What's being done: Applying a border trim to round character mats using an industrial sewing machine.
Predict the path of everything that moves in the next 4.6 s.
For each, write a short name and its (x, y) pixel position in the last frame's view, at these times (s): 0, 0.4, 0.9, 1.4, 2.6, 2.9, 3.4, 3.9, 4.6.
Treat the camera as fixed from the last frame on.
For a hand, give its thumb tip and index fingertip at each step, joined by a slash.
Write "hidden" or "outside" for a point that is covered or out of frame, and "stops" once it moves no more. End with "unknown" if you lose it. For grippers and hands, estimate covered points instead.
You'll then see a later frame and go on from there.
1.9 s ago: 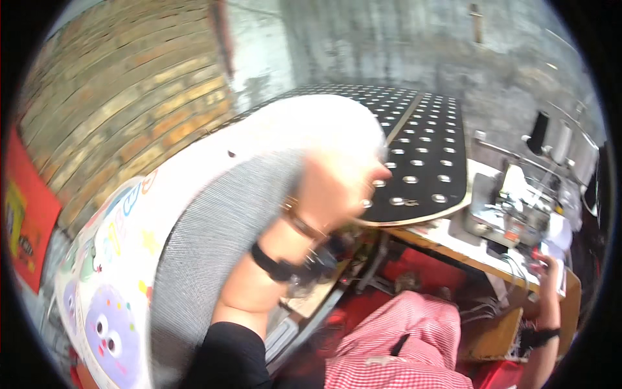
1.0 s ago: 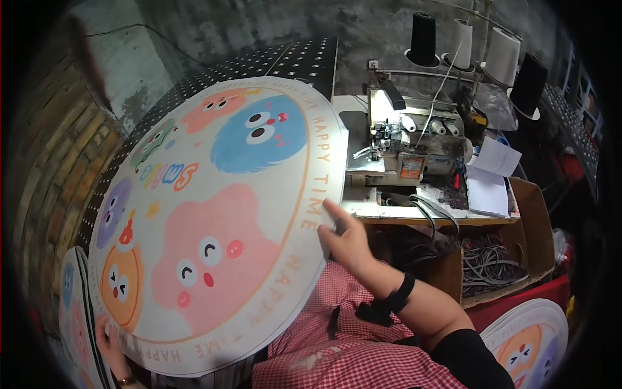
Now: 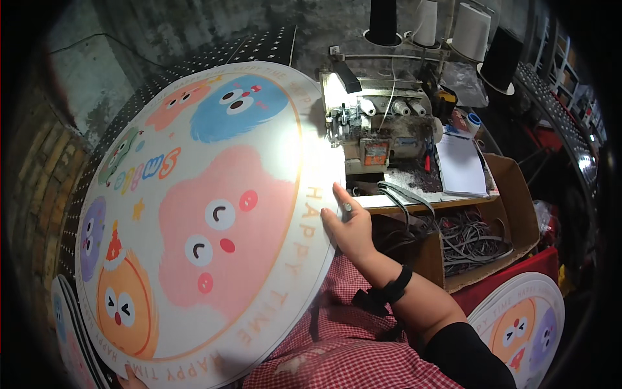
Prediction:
blue thread snips: (347, 211) (342, 226) (339, 238) (338, 248) (337, 249) (337, 254) (341, 248) (328, 269) (335, 257)
left hand: (125, 363)/(122, 365) (137, 358)/(131, 359) (164, 363)/(160, 354) (199, 361)/(206, 350) (198, 363)/(201, 347) (201, 363)/(205, 350) (199, 366)/(196, 361) (193, 366)/(195, 352) (195, 364)/(197, 350)
right hand: (325, 211)/(337, 185) (318, 225)/(331, 197) (316, 242)/(328, 209) (315, 250)/(325, 219) (315, 249)/(325, 216) (316, 253)/(323, 222) (319, 248)/(331, 216) (309, 267)/(317, 232) (314, 260)/(323, 227)

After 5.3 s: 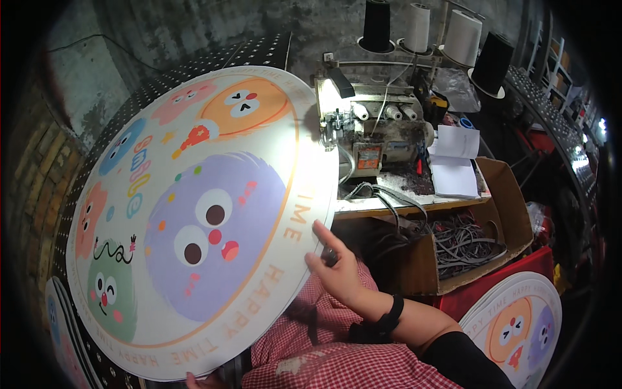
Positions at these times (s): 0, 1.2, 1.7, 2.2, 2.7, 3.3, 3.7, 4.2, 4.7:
blue thread snips: (329, 257) (331, 254) (324, 269) (332, 252) (319, 274) (332, 256) (323, 272) (325, 264) (327, 256)
left hand: (189, 369)/(188, 357) (188, 373)/(191, 362) (189, 372)/(191, 366) (188, 369)/(191, 364) (200, 367)/(205, 363) (195, 366)/(200, 358) (186, 370)/(189, 361) (187, 364)/(195, 357) (183, 374)/(182, 370)
right hand: (306, 263)/(314, 229) (312, 254)/(320, 224) (307, 268)/(312, 237) (310, 255)/(318, 226) (301, 270)/(308, 237) (312, 256)/(314, 231) (306, 267)/(308, 240) (303, 267)/(305, 239) (308, 257)/(314, 230)

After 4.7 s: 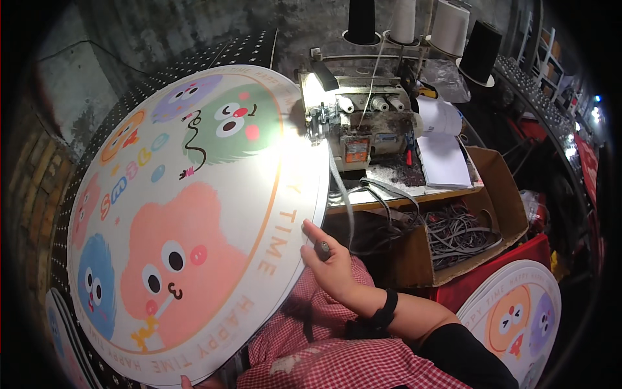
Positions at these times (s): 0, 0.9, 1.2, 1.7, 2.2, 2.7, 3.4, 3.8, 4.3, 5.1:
round cartoon character mat: (180, 192) (184, 187) (184, 187) (186, 187) (186, 189) (187, 187) (190, 181) (185, 183) (188, 182) (190, 182)
blue thread snips: (322, 251) (315, 264) (319, 263) (325, 264) (322, 258) (317, 266) (319, 256) (317, 261) (328, 244) (324, 249)
left hand: (184, 373)/(183, 369) (185, 368)/(191, 363) (189, 364)/(194, 357) (192, 366)/(195, 354) (188, 363)/(188, 349) (192, 366)/(191, 355) (191, 362)/(193, 352) (187, 365)/(193, 362) (190, 356)/(195, 357) (196, 356)/(196, 352)
right hand: (302, 252)/(308, 225) (300, 259)/(306, 228) (304, 258)/(311, 228) (308, 260)/(317, 227) (302, 258)/(312, 224) (305, 256)/(312, 226) (304, 253)/(311, 221) (303, 253)/(309, 224) (309, 243)/(317, 216) (304, 250)/(311, 220)

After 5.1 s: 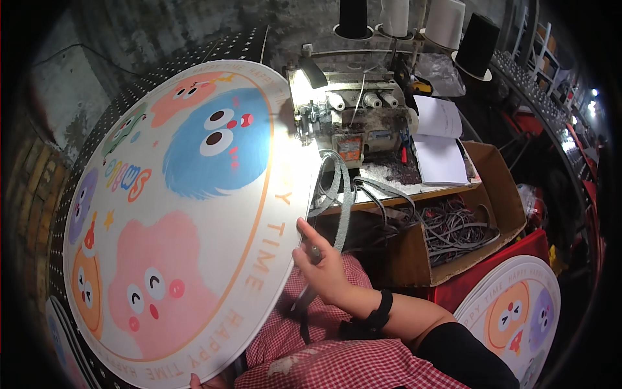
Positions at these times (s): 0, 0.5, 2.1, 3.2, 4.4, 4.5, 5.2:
round cartoon character mat: (172, 190) (180, 184) (168, 162) (186, 141) (150, 174) (142, 182) (140, 221)
blue thread snips: (314, 254) (319, 228) (284, 172) (292, 164) (231, 189) (235, 170) hidden
left hand: (194, 366)/(193, 362) (197, 361)/(194, 353) (151, 318)/(156, 306) (266, 143)/(266, 121) (192, 163)/(187, 130) (161, 194)/(157, 151) (87, 321)/(82, 328)
right hand: (293, 256)/(299, 224) (302, 225)/(305, 199) (264, 168)/(276, 160) (294, 146)/(286, 167) (232, 159)/(229, 169) (235, 143)/(225, 159) (268, 94)/(267, 91)

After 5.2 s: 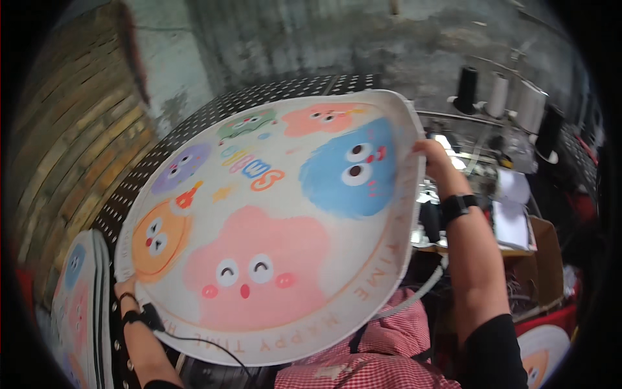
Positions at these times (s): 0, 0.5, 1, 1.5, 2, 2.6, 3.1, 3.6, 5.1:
round cartoon character mat: (264, 209) (431, 148) hidden hidden hidden (547, 351) stops
round cartoon character mat: (78, 306) (78, 306) (78, 306) (78, 306) (78, 306) (78, 306) (78, 306) (78, 306) (67, 324)
blue thread snips: hidden hidden hidden hidden (472, 388) (501, 355) hidden hidden hidden
gray mat edge offcut strips: (433, 243) (433, 243) (433, 243) (433, 243) (433, 243) (433, 243) (422, 232) (539, 242) hidden

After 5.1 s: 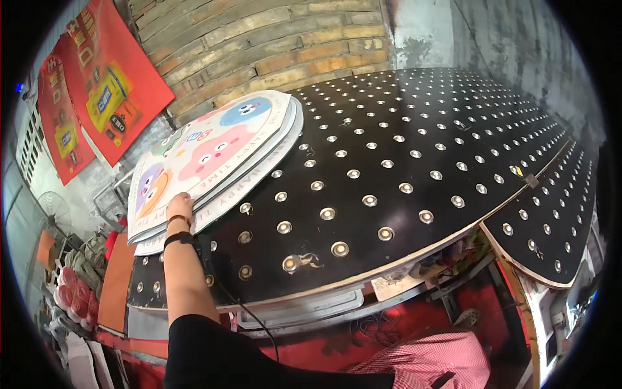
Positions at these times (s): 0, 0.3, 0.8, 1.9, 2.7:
round cartoon character mat: (199, 151) (195, 147) (224, 140) (550, 245) (559, 256)
blue thread snips: hidden hidden hidden (530, 344) (562, 334)
left hand: (194, 201)/(187, 198) (186, 185)/(185, 189) (396, 82)/(381, 90) (269, 214)/(259, 202) (278, 214)/(266, 214)

